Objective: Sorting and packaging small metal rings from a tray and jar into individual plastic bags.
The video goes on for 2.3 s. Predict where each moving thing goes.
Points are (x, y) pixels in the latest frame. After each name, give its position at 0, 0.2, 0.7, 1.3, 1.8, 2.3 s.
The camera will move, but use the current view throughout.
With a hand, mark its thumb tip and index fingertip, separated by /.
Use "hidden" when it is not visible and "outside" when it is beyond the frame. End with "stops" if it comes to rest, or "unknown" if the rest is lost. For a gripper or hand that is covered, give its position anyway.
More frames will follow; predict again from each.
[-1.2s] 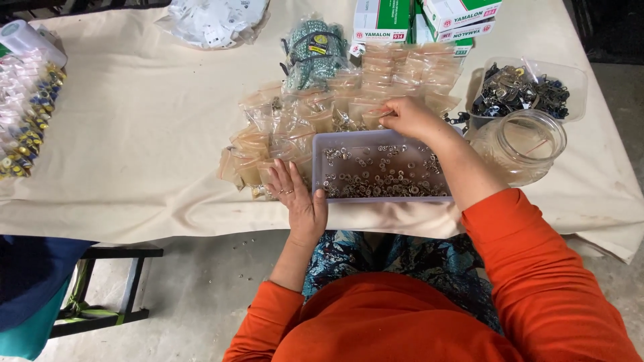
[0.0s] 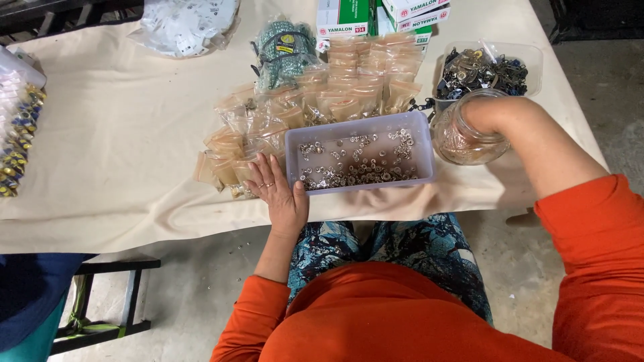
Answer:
small translucent tan zip bag: hidden (482, 120) (408, 160) (391, 175) (375, 182) (359, 189)
left hand: (297, 182)/(271, 157) (295, 184)/(268, 158) (373, 177)/(372, 140) (357, 173)/(361, 172) (362, 174)/(364, 175) (358, 180)/(358, 178)
right hand: (464, 118)/(464, 125) (481, 115)/(484, 128) (417, 152)/(404, 149) (415, 156)/(392, 138) (373, 172)/(372, 165) (378, 182)/(370, 169)

